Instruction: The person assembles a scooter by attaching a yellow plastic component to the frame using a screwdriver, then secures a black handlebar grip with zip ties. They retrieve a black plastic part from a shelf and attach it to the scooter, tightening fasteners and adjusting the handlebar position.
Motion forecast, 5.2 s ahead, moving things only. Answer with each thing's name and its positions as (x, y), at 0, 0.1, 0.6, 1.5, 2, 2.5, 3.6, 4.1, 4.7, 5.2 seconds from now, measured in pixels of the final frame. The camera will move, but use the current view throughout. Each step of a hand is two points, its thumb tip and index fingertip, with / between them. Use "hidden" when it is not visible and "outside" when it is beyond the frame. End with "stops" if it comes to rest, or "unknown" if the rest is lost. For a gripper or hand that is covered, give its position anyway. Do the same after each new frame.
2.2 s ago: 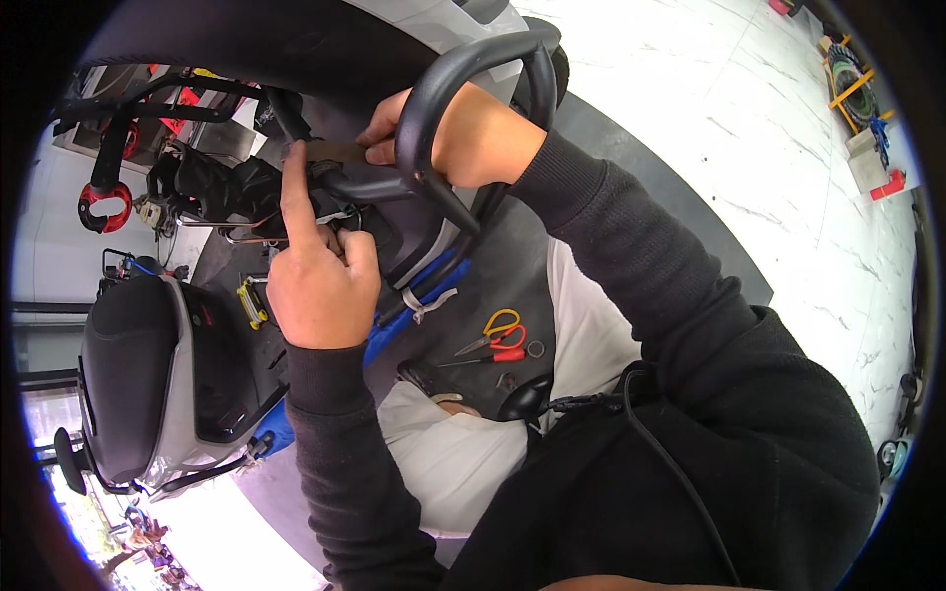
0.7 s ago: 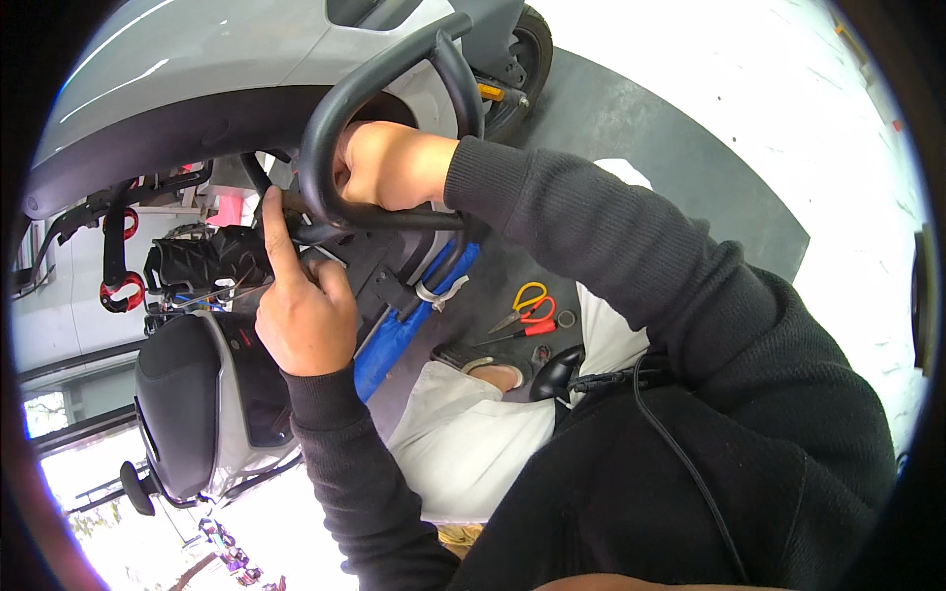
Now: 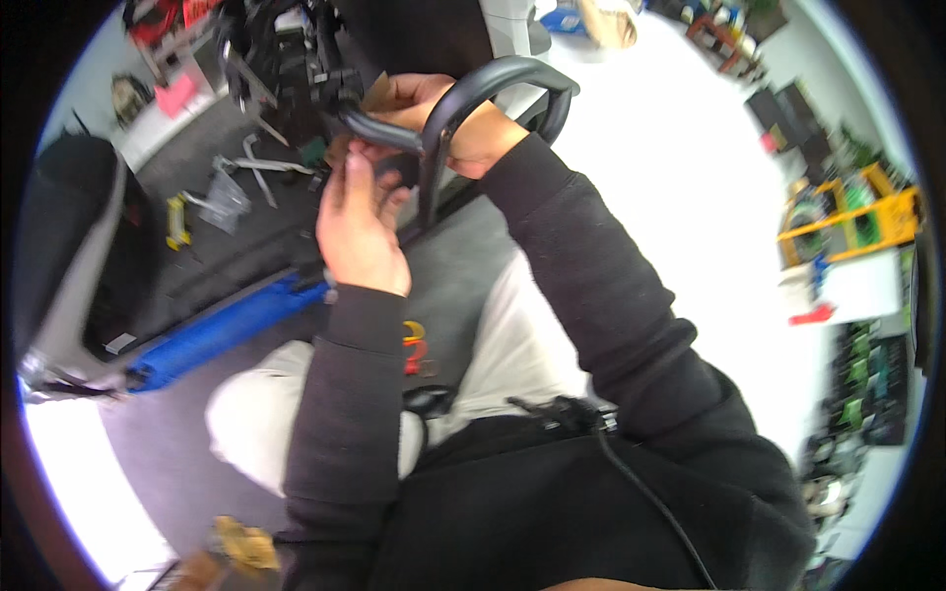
flat brown strip: (364, 109) (363, 115) (391, 107) (420, 111) (413, 97) (434, 91) (399, 102) (415, 97) stops
left hand: (356, 161)/(369, 149) (353, 154)/(369, 141) (357, 119)/(375, 107) (383, 111)/(389, 104) (385, 117)/(385, 109) (393, 108)/(392, 101) (380, 109)/(389, 107) (393, 109)/(391, 104) (384, 110)/(393, 101) (392, 108)/(388, 100)
right hand: (363, 118)/(361, 120) (372, 113)/(367, 114) (416, 89)/(407, 93) (442, 105)/(429, 90) (454, 100)/(425, 102) (488, 96)/(456, 100) (442, 113)/(435, 103) (454, 107)/(446, 103) (477, 90)/(449, 94) (469, 92)/(447, 108)

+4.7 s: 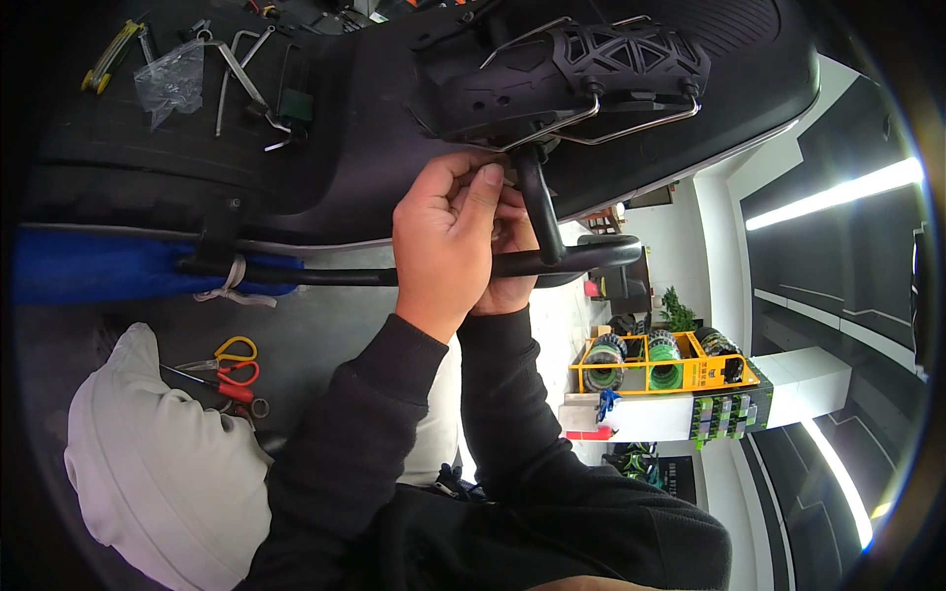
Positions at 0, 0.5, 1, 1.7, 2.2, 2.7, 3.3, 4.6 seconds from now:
flat brown strip: (507, 174) (510, 171) (515, 171) (515, 174) (514, 171) (496, 169) (493, 164) (492, 161)
right hand: (531, 200)/(503, 182) (531, 200)/(504, 197) (535, 204)/(509, 198) (528, 207)/(510, 198) (517, 203)/(502, 196) (513, 192)/(487, 181) (528, 196)/(483, 178) (503, 195)/(489, 186)

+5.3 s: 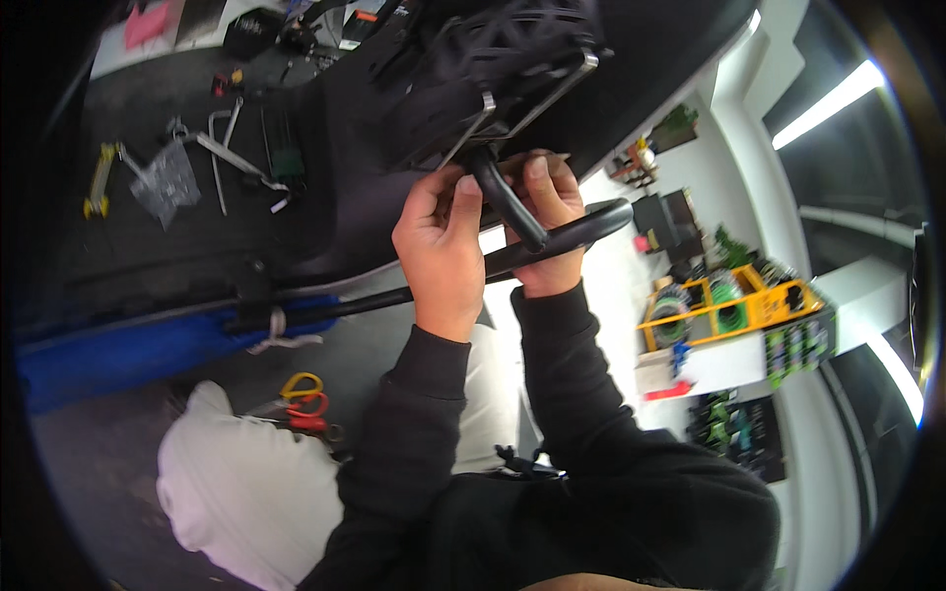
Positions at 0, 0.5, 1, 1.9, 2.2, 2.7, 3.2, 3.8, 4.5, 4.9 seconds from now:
flat brown strip: (514, 163) (472, 151) (466, 132) (481, 136) (466, 149) (446, 150) (448, 128) (459, 136) (442, 135) (426, 135)
left hand: (466, 179)/(465, 171) (421, 185)/(421, 165) (412, 165)/(408, 173) (510, 127)/(511, 131) (509, 124)/(508, 137) (496, 119)/(492, 123) (495, 120)/(490, 123) (515, 131)/(505, 113) (512, 131)/(503, 120) (500, 132)/(495, 120)
right hand: (535, 162)/(523, 158) (480, 170)/(460, 164) (466, 150)/(449, 149) (456, 169)/(435, 142) (439, 187)/(413, 165) (417, 198)/(390, 178) (411, 171)/(398, 156) (421, 192)/(401, 171) (400, 179)/(383, 153) (367, 185)/(362, 139)

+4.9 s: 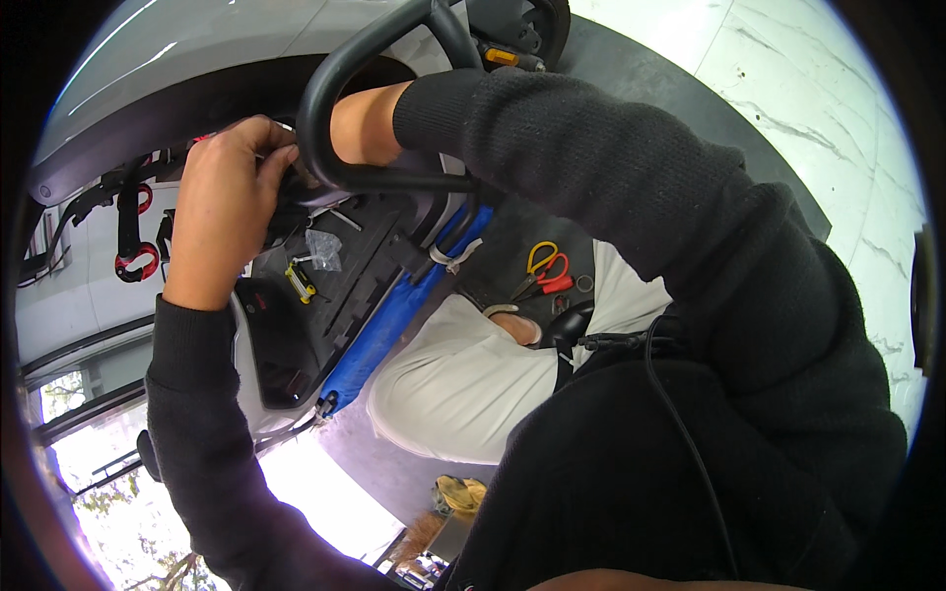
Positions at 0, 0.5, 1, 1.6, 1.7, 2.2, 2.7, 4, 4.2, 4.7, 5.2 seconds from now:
left hand: (286, 148)/(282, 142) (289, 148)/(283, 141) (284, 148)/(279, 148) (274, 144)/(271, 136) (278, 146)/(275, 138) (259, 162)/(259, 156) (248, 176)/(244, 173) (259, 186)/(248, 182) (259, 190)/(246, 187) (255, 189)/(243, 187) (258, 187)/(255, 179)
right hand: (335, 204)/(321, 172) (323, 207)/(334, 192) (334, 192)/(334, 190) (333, 182)/(331, 184) (332, 180)/(327, 183) (334, 179)/(332, 170) (332, 161)/(332, 152) (357, 144)/(346, 145) (367, 145)/(355, 146) (366, 141)/(346, 142) (352, 148)/(348, 149)

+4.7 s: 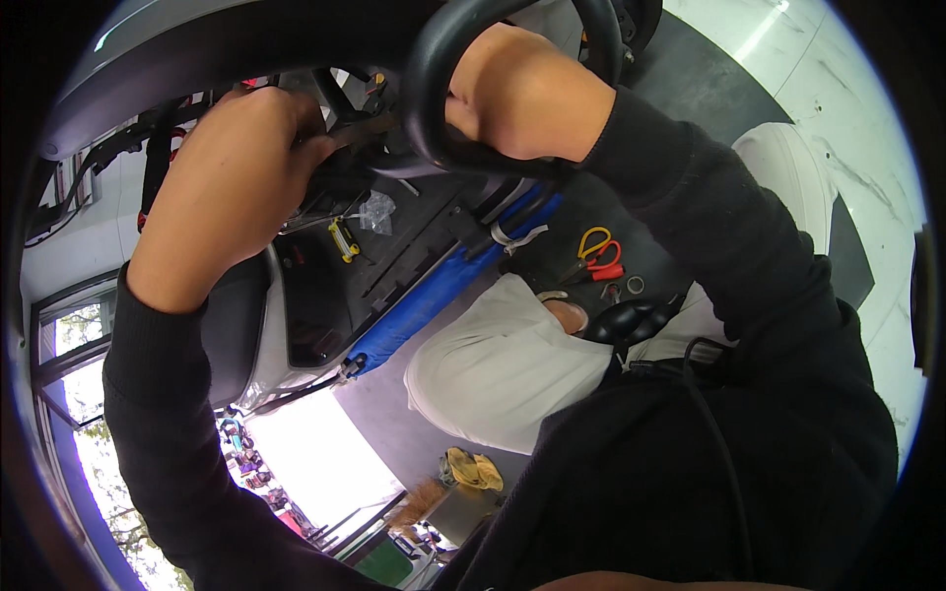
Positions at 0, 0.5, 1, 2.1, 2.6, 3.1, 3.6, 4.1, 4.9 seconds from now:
flat brown strip: (362, 130) (369, 130) (371, 127) (368, 121) (369, 116) (365, 124) (359, 136) (365, 126) (385, 132)
left hand: (315, 145)/(301, 141) (319, 143)/(315, 134) (329, 135)/(332, 127) (321, 154)/(312, 150) (324, 152)/(318, 149) (318, 155)/(316, 152) (325, 152)/(324, 156) (327, 140)/(330, 133) (431, 187)/(424, 177)
right hand: (452, 107)/(427, 104) (437, 113)/(431, 112) (451, 107)/(451, 101) (427, 85)/(419, 71) (424, 72)/(423, 63) (430, 83)/(432, 71) (448, 91)/(448, 84) (458, 107)/(445, 106) (434, 133)/(429, 124)

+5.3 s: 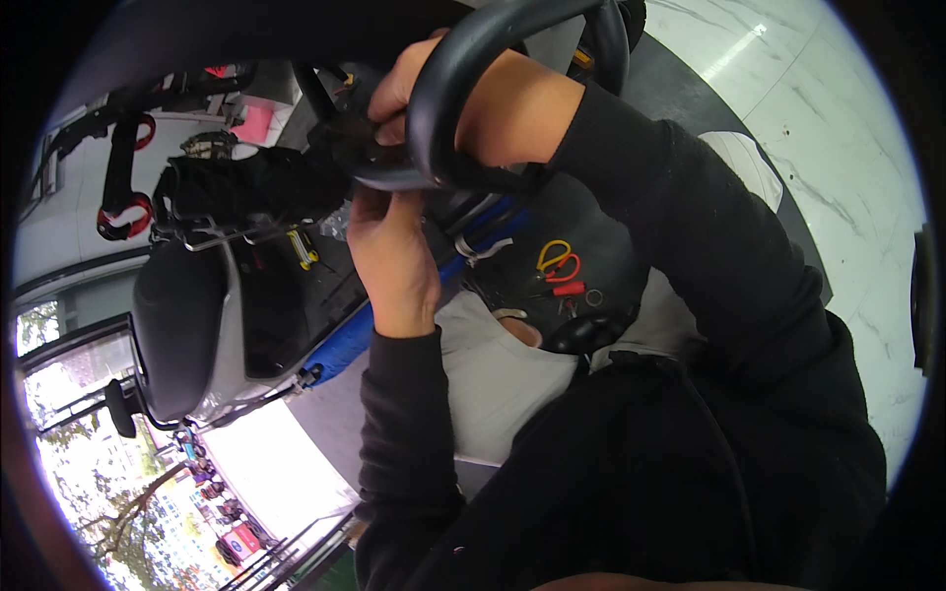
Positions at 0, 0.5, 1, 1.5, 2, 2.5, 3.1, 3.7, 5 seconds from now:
flat brown strip: (364, 133) (355, 132) (347, 159) (347, 153) (364, 137) (366, 144) (367, 142) (358, 153) (338, 155)
left hand: (411, 171)/(397, 151) (404, 162)/(388, 152) (407, 179)/(388, 169) (400, 183)/(392, 175) (398, 183)/(386, 177) (395, 185)/(386, 185) (385, 193)/(382, 196) (384, 194)/(377, 197) (396, 176)/(387, 166)
right hand: (416, 133)/(409, 125) (396, 128)/(391, 127) (384, 148)/(357, 125) (381, 151)/(359, 127) (382, 127)/(370, 118) (387, 131)/(372, 116) (385, 134)/(373, 116) (367, 142)/(357, 121) (351, 147)/(339, 130)

